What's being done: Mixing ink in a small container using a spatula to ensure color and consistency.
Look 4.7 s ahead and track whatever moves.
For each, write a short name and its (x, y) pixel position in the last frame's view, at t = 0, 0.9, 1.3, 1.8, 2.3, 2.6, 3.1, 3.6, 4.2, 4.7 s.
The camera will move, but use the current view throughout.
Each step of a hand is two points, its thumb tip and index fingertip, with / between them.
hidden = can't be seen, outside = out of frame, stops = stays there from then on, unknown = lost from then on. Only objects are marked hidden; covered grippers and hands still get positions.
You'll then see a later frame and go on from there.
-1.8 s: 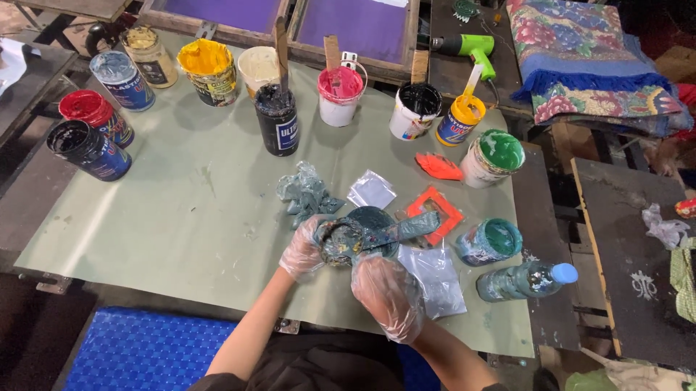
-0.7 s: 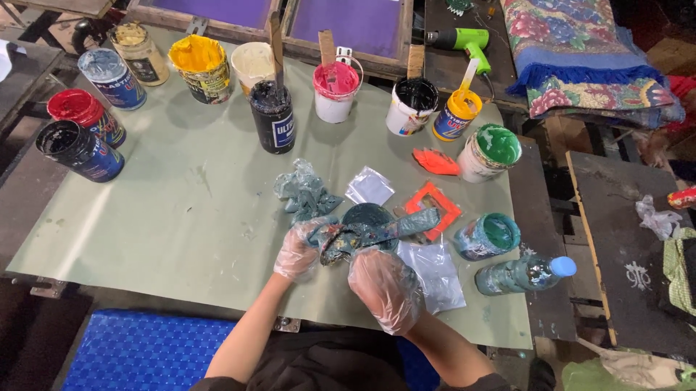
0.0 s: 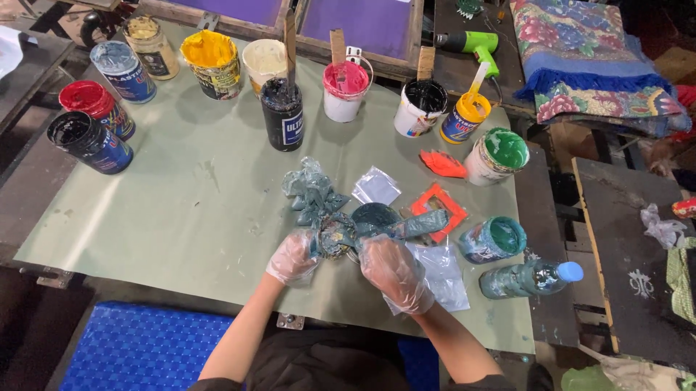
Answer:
small ink-smeared teal jar: (332, 236) (331, 248) (327, 253) (333, 255) (339, 253) (337, 252) (328, 247) (307, 237) (301, 233) (294, 232)
narrow teal-coated spatula: (349, 245) (358, 252) (356, 259) (363, 258) (365, 268) (361, 270) (356, 267) (399, 245) (393, 246) (391, 245)
left hand: (319, 258)/(315, 241) (317, 275)/(310, 258) (323, 269)/(317, 258) (311, 271)/(313, 265) (310, 263)/(312, 263) (315, 260)/(317, 262) (314, 256)/(313, 247) (296, 254)/(293, 244) (289, 249)/(285, 244) (286, 249)/(282, 249)
right hand: (367, 248)/(378, 262) (373, 259)/(381, 263) (367, 270)/(371, 265) (370, 269)/(373, 265) (364, 285)/(372, 279) (371, 293)/(363, 268) (362, 268)/(359, 270) (401, 261)/(398, 267) (408, 268)/(406, 259) (403, 269)/(402, 256)

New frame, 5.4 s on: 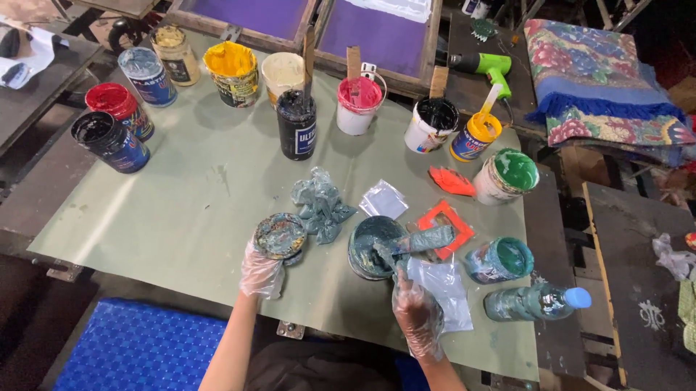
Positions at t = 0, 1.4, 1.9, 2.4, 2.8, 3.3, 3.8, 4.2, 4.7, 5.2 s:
small ink-smeared teal jar: (282, 239) (287, 232) (303, 232) (318, 241) (334, 248) (328, 242) (321, 241) (317, 240) (314, 235) (313, 230)
narrow teal-coated spatula: (394, 262) (402, 261) (395, 263) (401, 257) (403, 250) (400, 256) (394, 257) (387, 263) stops
left hand: (277, 236)/(296, 232) (258, 248)/(290, 249) (289, 225)/(320, 230) (304, 233)/(327, 233) (341, 271)/(332, 227) (334, 267)/(318, 224) (324, 266)/(305, 228) (314, 249)/(310, 231) (292, 238)/(309, 236) (314, 243)/(313, 228)
right hand: (405, 280)/(401, 267) (405, 279)/(407, 262) (406, 284)/(407, 263) (411, 278)/(414, 279) (415, 271)/(412, 254) (419, 278)/(409, 261) (414, 289)/(402, 269) (406, 290)/(395, 272) (405, 291)/(393, 270) (403, 295)/(397, 270)

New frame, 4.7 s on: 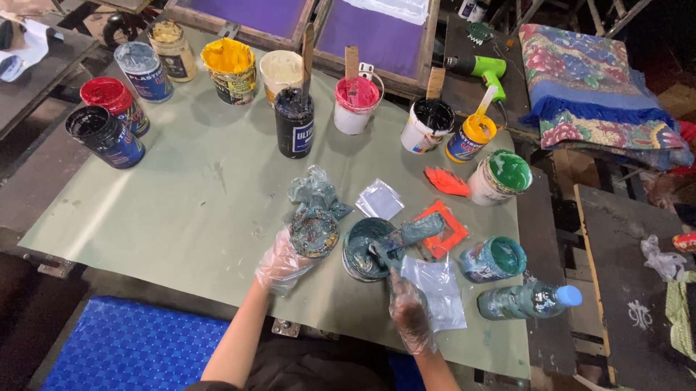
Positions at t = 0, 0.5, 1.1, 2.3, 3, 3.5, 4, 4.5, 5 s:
left hand: (291, 237)/(308, 235) (313, 241)/(312, 227) (323, 238)/(326, 222) (333, 261)/(328, 223) (331, 260)/(324, 222) (328, 259)/(320, 220) (327, 261)/(318, 223) (332, 260)/(325, 224) (331, 261)/(324, 225)
right hand: (403, 290)/(391, 269) (401, 294)/(395, 269) (404, 293)/(398, 267) (406, 288)/(399, 259) (398, 286)/(391, 267) (400, 284)/(389, 264) (394, 288)/(387, 267) (413, 312)/(403, 265) (406, 280)/(398, 261)

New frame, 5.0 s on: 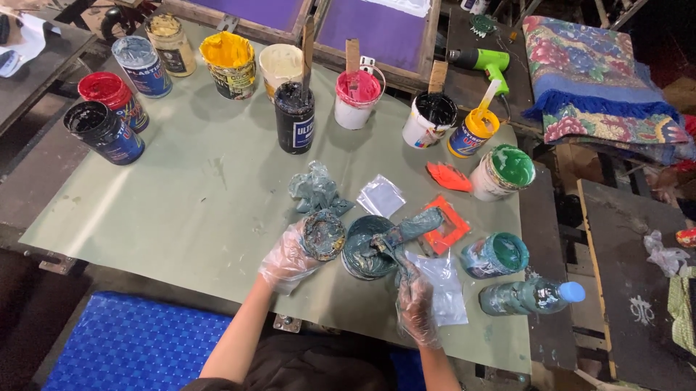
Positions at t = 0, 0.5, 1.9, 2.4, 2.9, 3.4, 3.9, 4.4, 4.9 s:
small ink-smeared teal jar: (322, 237) (336, 244) (347, 240) (352, 245) (352, 248) (359, 254) (348, 275) (351, 286) (351, 283)
narrow teal-coated spatula: (397, 255) (377, 254) (392, 229) (401, 239) (404, 249) (412, 248) (382, 248) (380, 266) (354, 263)
left hand: (333, 256)/(325, 220) (343, 259)/(341, 225) (349, 274)/(333, 239) (349, 277)/(341, 243) (346, 275)/(334, 242) (344, 271)/(346, 243) (340, 305)/(346, 259) (338, 303)/(347, 258) (349, 305)/(358, 259)
right hand: (409, 275)/(400, 256) (393, 272)/(380, 252) (338, 271)/(394, 214) (332, 268)/(390, 222) (347, 273)/(386, 223) (354, 280)/(391, 241) (367, 294)/(384, 237) (385, 315)/(376, 247) (353, 292)/(341, 273)

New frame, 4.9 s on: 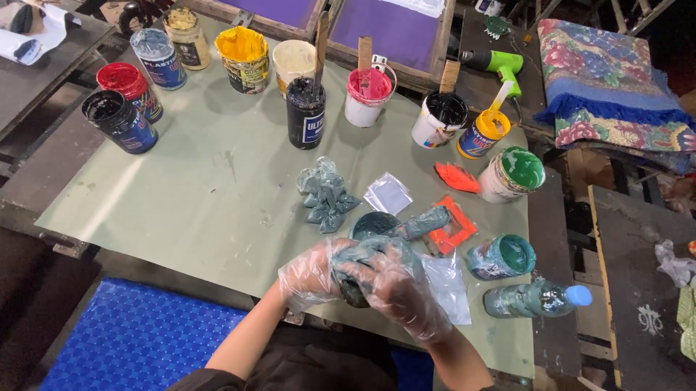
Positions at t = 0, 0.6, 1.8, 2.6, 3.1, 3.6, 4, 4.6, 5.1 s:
small ink-smeared teal jar: (355, 276) (350, 235) (329, 221) (321, 223) (318, 226) (318, 226) (317, 226) (326, 228) (326, 228)
narrow teal-coated spatula: (358, 255) (361, 226) (347, 230) (336, 225) (329, 229) hidden hidden hidden (337, 233)
left hand: (352, 298)/(363, 253) (350, 248)/(352, 209) (325, 218)/(326, 197) (320, 220)/(319, 202) (322, 231)/(308, 191) (326, 222)/(317, 195) (326, 238)/(309, 198) (331, 236)/(322, 202) (328, 227)/(320, 209)
right hand: (357, 285)/(345, 265) (355, 234)/(366, 241) (347, 243)/(353, 233) (340, 235)/(340, 228) (329, 232)/(333, 236) (333, 236)/(338, 241) (335, 236)/(336, 237) (338, 241)/(344, 235) (344, 251)/(349, 245)

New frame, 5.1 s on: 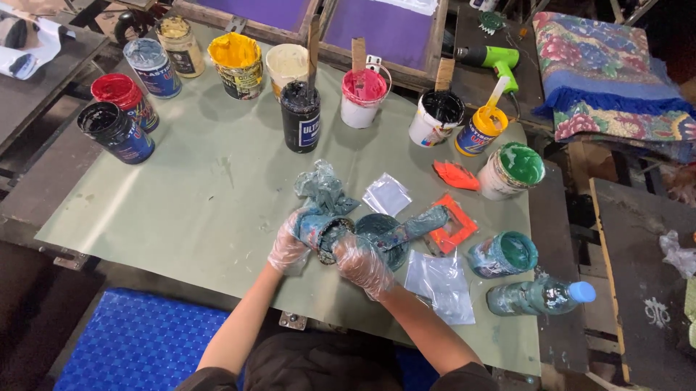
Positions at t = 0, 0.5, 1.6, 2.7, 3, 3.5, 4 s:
small ink-smeared teal jar: (323, 234) (321, 232) (333, 237) (333, 237) (333, 243) (333, 236) (334, 241)
narrow teal-coated spatula: (336, 238) (337, 240) (351, 246) (356, 245) (349, 247) (356, 239) (353, 249)
left hand: (325, 232)/(317, 215) (319, 229)/(314, 222) (334, 229)/(336, 220) (328, 258)/(323, 232) (327, 252)/(328, 235) (317, 247)/(320, 238) (319, 237)/(331, 233)
right hand: (344, 256)/(349, 249) (342, 249)/(342, 247) (363, 238)/(373, 252) (360, 253)/(359, 251) (358, 266)/(360, 261) (375, 265)/(377, 249) (356, 256)/(362, 248)

